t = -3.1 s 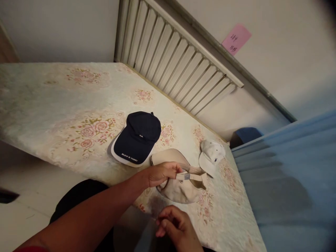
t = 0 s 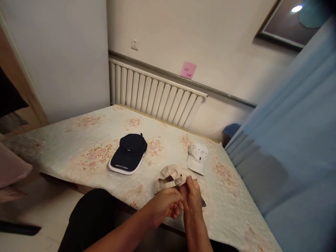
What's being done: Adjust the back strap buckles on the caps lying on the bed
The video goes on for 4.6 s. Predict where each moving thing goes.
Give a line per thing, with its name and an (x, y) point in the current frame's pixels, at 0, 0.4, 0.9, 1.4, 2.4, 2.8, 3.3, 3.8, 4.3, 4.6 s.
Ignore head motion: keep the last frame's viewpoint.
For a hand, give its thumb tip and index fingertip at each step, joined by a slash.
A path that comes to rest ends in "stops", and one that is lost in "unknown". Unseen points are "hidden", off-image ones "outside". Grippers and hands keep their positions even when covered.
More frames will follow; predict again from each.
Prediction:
beige baseball cap: (176, 181) (172, 185) (170, 189) (169, 190) stops
left hand: (182, 196)/(183, 200) (175, 197)/(174, 198) (170, 187)/(167, 189) (168, 188)/(165, 190) (165, 191)/(161, 192) (167, 188)/(162, 192) (166, 190)/(162, 192) (166, 185)/(163, 191) stops
right hand: (188, 175)/(186, 175) (181, 179)/(182, 180) (174, 186)/(173, 178) (173, 187)/(173, 175) (170, 188)/(171, 177) stops

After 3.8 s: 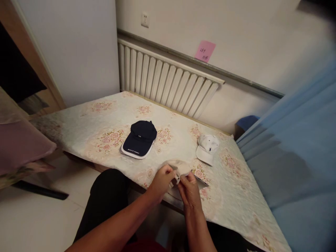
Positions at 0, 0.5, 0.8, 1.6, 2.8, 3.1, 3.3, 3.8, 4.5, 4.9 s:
beige baseball cap: (178, 176) (178, 177) (178, 177) (177, 177) (175, 178) (174, 179) stops
left hand: (177, 171)/(174, 176) (178, 173)/(173, 177) (177, 172)/(171, 176) (177, 173)/(173, 178) (168, 176)/(169, 171) (167, 177)/(168, 172) (166, 175)/(166, 172) (164, 172)/(165, 171) stops
right hand: (180, 174)/(182, 166) (181, 174)/(183, 165) (180, 174)/(181, 165) (180, 174)/(180, 167) (172, 172)/(172, 163) (170, 172)/(171, 164) (169, 172)/(170, 166) (168, 170)/(169, 165) (167, 172)/(168, 167) (166, 173)/(166, 168)

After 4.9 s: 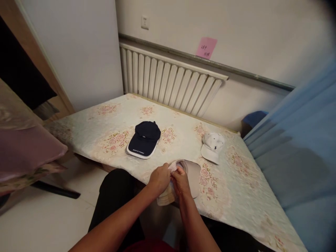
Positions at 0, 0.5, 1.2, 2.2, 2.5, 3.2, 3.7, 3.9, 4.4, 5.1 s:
beige baseball cap: (178, 179) (178, 179) (179, 179) (175, 179) (176, 171) (184, 158) (193, 159) (196, 159) (196, 155) (203, 164)
left hand: (169, 169)/(168, 171) (170, 169)/(168, 169) (171, 172)/(169, 173) (161, 171)/(163, 170) (166, 174)/(159, 162) (162, 164)/(162, 148) (177, 176)/(181, 175) (173, 155)/(187, 154) (179, 154)/(183, 147) (185, 156)/(193, 154)
right hand: (171, 172)/(171, 167) (172, 172)/(173, 169) (172, 170)/(173, 169) (175, 165)/(177, 162) (185, 155)/(193, 159) (203, 158)/(202, 151) (213, 161)/(212, 153) (214, 162)/(212, 154) (216, 163)/(216, 156) (222, 175)/(222, 164)

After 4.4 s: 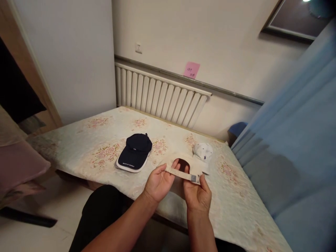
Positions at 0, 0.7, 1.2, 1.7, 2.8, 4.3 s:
beige baseball cap: (184, 166) (190, 175) (194, 183) (200, 186) (190, 180) (186, 176)
left hand: (167, 165)/(172, 159) (173, 167)/(180, 165) (175, 175)/(182, 172) (181, 177)/(187, 173) (172, 172)/(180, 168) (188, 178)/(185, 166)
right hand: (202, 173)/(202, 166) (207, 184)/(208, 174) (217, 194)/(215, 182) (224, 197)/(220, 187) (214, 189)/(210, 179) (205, 178)/(197, 168)

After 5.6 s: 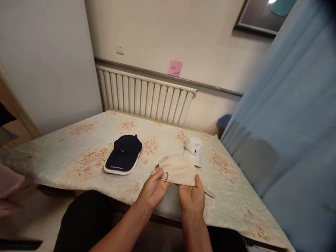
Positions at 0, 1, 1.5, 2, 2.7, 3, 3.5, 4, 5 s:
beige baseball cap: (180, 172) (182, 173) (180, 176) (183, 179) (178, 171) (179, 172) (184, 180) (179, 175) (174, 175)
left hand: (164, 169)/(163, 161) (166, 170)/(166, 161) (168, 170)/(170, 162) (172, 172)/(174, 165) (156, 164)/(162, 160) (164, 166)/(169, 161) (177, 173)/(182, 167) (165, 166)/(169, 160) (167, 174)/(168, 161)
right hand: (197, 173)/(192, 164) (199, 175)/(195, 168) (192, 173)/(189, 165) (182, 175)/(182, 168) (195, 174)/(194, 165) (198, 176)/(189, 166) (181, 176)/(179, 176) (194, 176)/(195, 166) (187, 177)/(188, 167)

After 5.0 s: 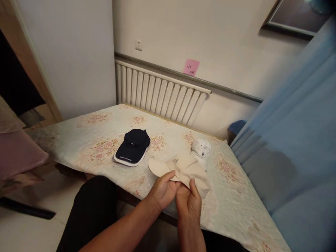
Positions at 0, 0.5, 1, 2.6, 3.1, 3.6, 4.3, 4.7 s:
beige baseball cap: (182, 174) (182, 174) (180, 179) (173, 177) (181, 136) (180, 142) (180, 144) (181, 145)
left hand: (176, 171)/(177, 159) (150, 160)/(172, 157) (153, 161)/(172, 163) (163, 160)/(177, 171) (158, 167)/(159, 169) stops
right hand: (195, 177)/(196, 168) (205, 178)/(200, 171) (204, 182)/(198, 175) unknown

